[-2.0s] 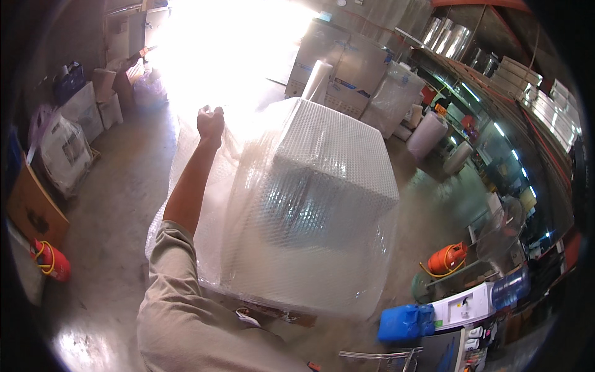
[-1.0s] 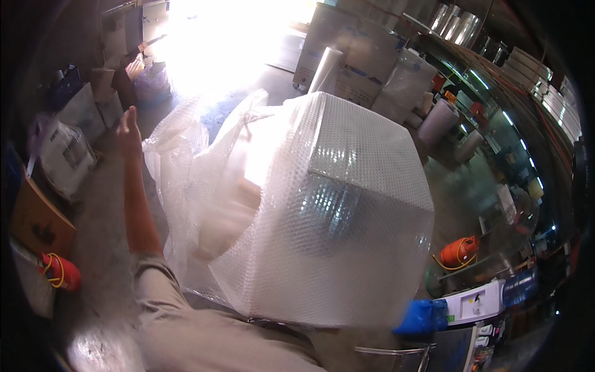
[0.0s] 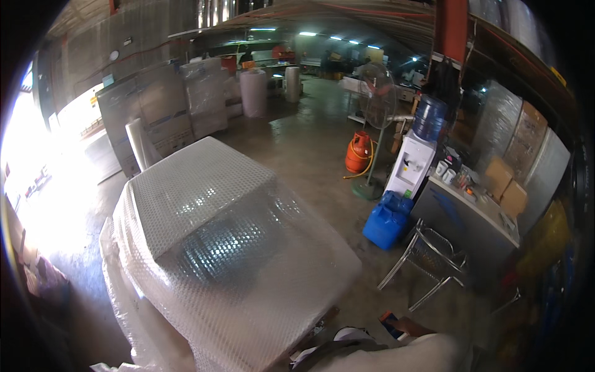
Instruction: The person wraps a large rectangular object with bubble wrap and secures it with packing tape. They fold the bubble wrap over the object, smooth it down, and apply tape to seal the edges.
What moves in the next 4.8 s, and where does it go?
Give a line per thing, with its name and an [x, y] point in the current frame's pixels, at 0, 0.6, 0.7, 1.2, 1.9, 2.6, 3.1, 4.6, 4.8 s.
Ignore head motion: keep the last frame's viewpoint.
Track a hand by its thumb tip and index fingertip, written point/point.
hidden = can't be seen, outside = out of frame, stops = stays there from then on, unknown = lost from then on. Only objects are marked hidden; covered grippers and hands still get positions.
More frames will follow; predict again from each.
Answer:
clear bubble wrap sheet: [205, 256] [204, 263] [207, 263] [211, 263] [220, 268] [191, 241] [194, 246] [190, 234] [185, 272]
blue and orange tape dispenser: [392, 325] [376, 331] [378, 333] [385, 335] [398, 324] [385, 273] [349, 223] [217, 150] [217, 150]
left hand: [164, 300]/[133, 274] [227, 308]/[204, 272] [235, 310]/[213, 273] [270, 322]/[256, 285] [107, 227]/[109, 215] [137, 207]/[129, 199] [149, 185]/[140, 173] [223, 160]/[215, 151] [221, 158]/[211, 151]
right hand: [385, 321]/[395, 327] [372, 328]/[382, 335] [373, 330]/[382, 338] [379, 331]/[386, 339] [388, 318]/[394, 325] [381, 268]/[386, 278] [347, 219]/[352, 227] [119, 205]/[107, 212] [151, 253]/[126, 265]

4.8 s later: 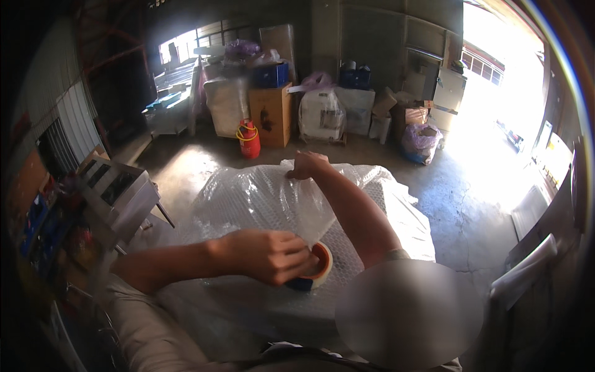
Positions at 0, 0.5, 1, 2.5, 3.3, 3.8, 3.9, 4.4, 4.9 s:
clear bubble wrap sheet: [284, 209] [351, 210] [381, 244] [298, 230] [306, 246] [302, 242] [302, 242] [296, 235] [295, 235]
blue and orange tape dispenser: [311, 266] [311, 266] [311, 266] [286, 274] [361, 228] [385, 170] [361, 135] [360, 164] [380, 187]
left hand: [294, 263]/[314, 256] [283, 234]/[304, 224] [243, 229]/[270, 226] [210, 242]/[217, 233] [262, 270]/[275, 258] [272, 185]/[275, 176] [291, 170]/[291, 154] [293, 204]/[303, 174] [288, 221]/[303, 187]
right hand: [287, 174]/[300, 158] [462, 180]/[472, 161] [513, 221]/[511, 216] [293, 293]/[305, 276] [360, 249]/[376, 234] [373, 193]/[388, 186] [345, 155]/[361, 148] [354, 180]/[366, 176] [375, 207]/[386, 204]

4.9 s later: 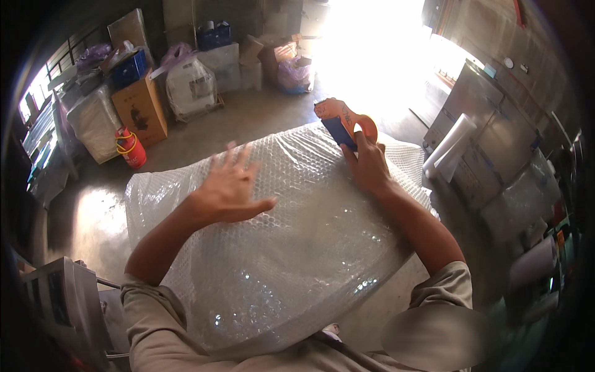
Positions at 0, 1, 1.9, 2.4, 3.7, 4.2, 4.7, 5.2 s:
clear bubble wrap sheet: [288, 219] [288, 219] [299, 239] [309, 244] [312, 256] [311, 263] [325, 262] [341, 248]
blue and orange tape dispenser: [342, 126] [331, 209] [395, 298] [399, 305] [397, 318] [403, 331] [390, 332] [347, 306]
left hand: [276, 209]/[258, 163] [307, 329]/[330, 307] [299, 224]/[312, 179] [299, 238]/[308, 180] [347, 284]/[348, 271] [351, 278]/[350, 272] [340, 273]/[348, 257] [345, 276]/[348, 258]
right hand: [344, 147]/[352, 140] [327, 204]/[340, 211] [400, 290]/[402, 313] [407, 303]/[397, 319] [408, 313]/[393, 325] [414, 328]/[399, 339] [399, 335]/[384, 339] [354, 310]/[349, 313]

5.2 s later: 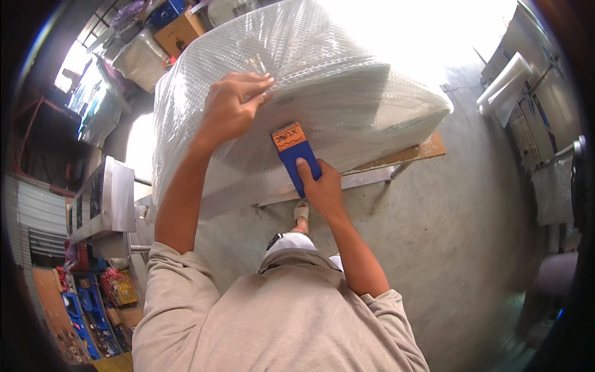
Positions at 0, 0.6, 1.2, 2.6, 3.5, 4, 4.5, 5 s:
clear bubble wrap sheet: [284, 84] [297, 82] [299, 83] [310, 100] [311, 75] [278, 97] stops
blue and orange tape dispenser: [297, 156] [294, 165] [295, 157] [356, 231] [412, 151] [385, 163] [342, 180] [310, 192]
left hand: [264, 95]/[271, 80] [291, 95]/[292, 77] [295, 102]/[299, 81] [299, 207]/[311, 184] [400, 136]/[419, 124] [390, 139]/[403, 128] [201, 233]/[201, 226] [142, 235]/[145, 236]
right hand: [299, 160]/[304, 172] [298, 170]/[303, 173] [297, 162]/[303, 167] [369, 227]/[357, 235] [424, 151]/[415, 149] [398, 161]/[388, 163] [357, 176]/[347, 179] [325, 188]/[312, 192]

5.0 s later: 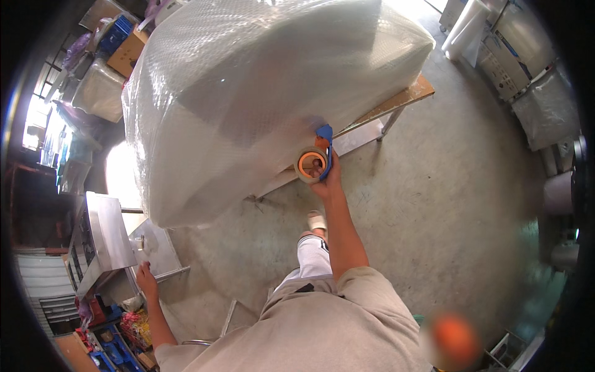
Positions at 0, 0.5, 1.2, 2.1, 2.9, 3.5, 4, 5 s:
clear bubble wrap sheet: [251, 88] [251, 88] [251, 88] [249, 89] [267, 86] [256, 77] [256, 77] [284, 60]
blue and orange tape dispenser: [317, 156] [273, 198] [218, 240] [190, 224] [175, 199] [192, 232] [299, 261] [457, 120]
left hand: [143, 262]/[147, 264] [127, 239]/[133, 241] [130, 201]/[131, 191] [179, 229]/[189, 224] [182, 231]/[196, 227] [168, 224]/[177, 220] [264, 258]/[277, 244] [400, 102]/[394, 99]
right hand: [332, 149]/[320, 155] [290, 191]/[272, 204] [230, 235]/[218, 241] [200, 234]/[188, 225] [185, 204]/[175, 201] [187, 231]/[196, 238] [308, 262]/[298, 263] [461, 127]/[464, 128]

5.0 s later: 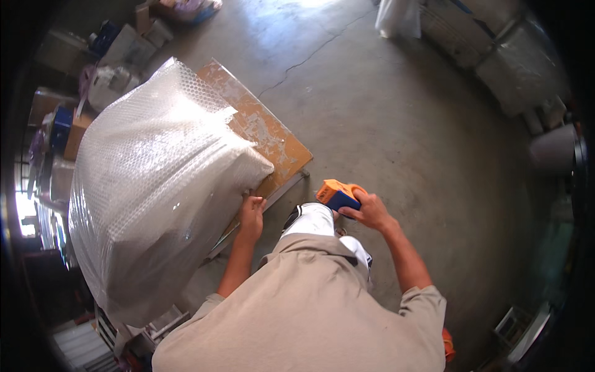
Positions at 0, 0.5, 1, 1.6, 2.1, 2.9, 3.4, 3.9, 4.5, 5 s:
clear bubble wrap sheet: [158, 181] [164, 186] [165, 184] [171, 180] [175, 179] [150, 176] [139, 164] [152, 185] [154, 190] [154, 190]
blue and orange tape dispenser: [338, 197] [282, 124] [255, 137] [261, 145] [289, 175] [292, 228] [303, 137] [242, 104] [278, 78] [157, 68]
left hand: [258, 199]/[258, 189] [266, 206]/[251, 197] [271, 204]/[265, 205] [272, 192]/[265, 191] [272, 199]/[257, 197] [276, 177]/[273, 187] [270, 159]/[271, 155] [227, 131]/[240, 134] [296, 137]/[295, 133] [141, 319]/[126, 321]
right hand: [340, 210]/[353, 200] [282, 111]/[284, 124] [250, 124]/[255, 134] [251, 134]/[261, 145] [283, 158]/[289, 176] [270, 224]/[283, 234] [301, 132]/[311, 134] [246, 103]/[248, 99] [280, 78]/[285, 77] [168, 84]/[175, 69]

